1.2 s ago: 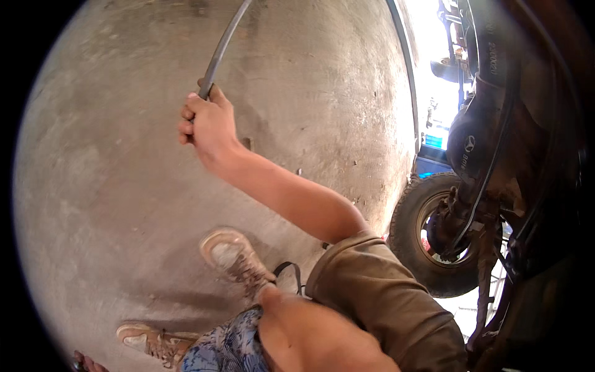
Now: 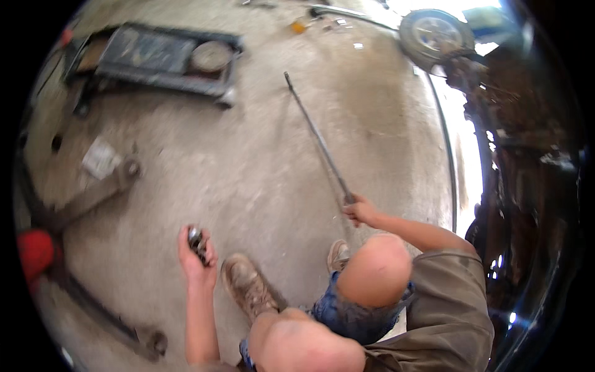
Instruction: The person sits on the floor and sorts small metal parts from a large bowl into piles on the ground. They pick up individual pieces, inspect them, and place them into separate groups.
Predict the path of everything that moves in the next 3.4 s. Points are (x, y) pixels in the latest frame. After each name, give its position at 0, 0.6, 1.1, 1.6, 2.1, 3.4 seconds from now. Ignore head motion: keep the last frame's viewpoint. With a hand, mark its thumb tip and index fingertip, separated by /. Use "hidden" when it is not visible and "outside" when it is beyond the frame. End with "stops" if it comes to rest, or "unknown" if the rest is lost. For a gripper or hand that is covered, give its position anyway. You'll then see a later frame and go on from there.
long metal pry bar with bent end: (319, 138) (223, 179) (212, 127) (144, 131) (133, 152) hidden
small shiny metal part: (197, 244) (207, 250) (192, 267) (83, 171) (96, 175) hidden
left hand: (183, 229)/(195, 231) (194, 230)/(202, 233) (180, 244)/(186, 252) (85, 155)/(86, 157) (96, 165)/(95, 168) (86, 121)/(91, 135)
right hand: (344, 212)/(344, 205) (300, 210)/(298, 209) (285, 168)/(285, 166) (203, 116)/(195, 104) (341, 30)/(342, 32) (371, 12)/(369, 14)

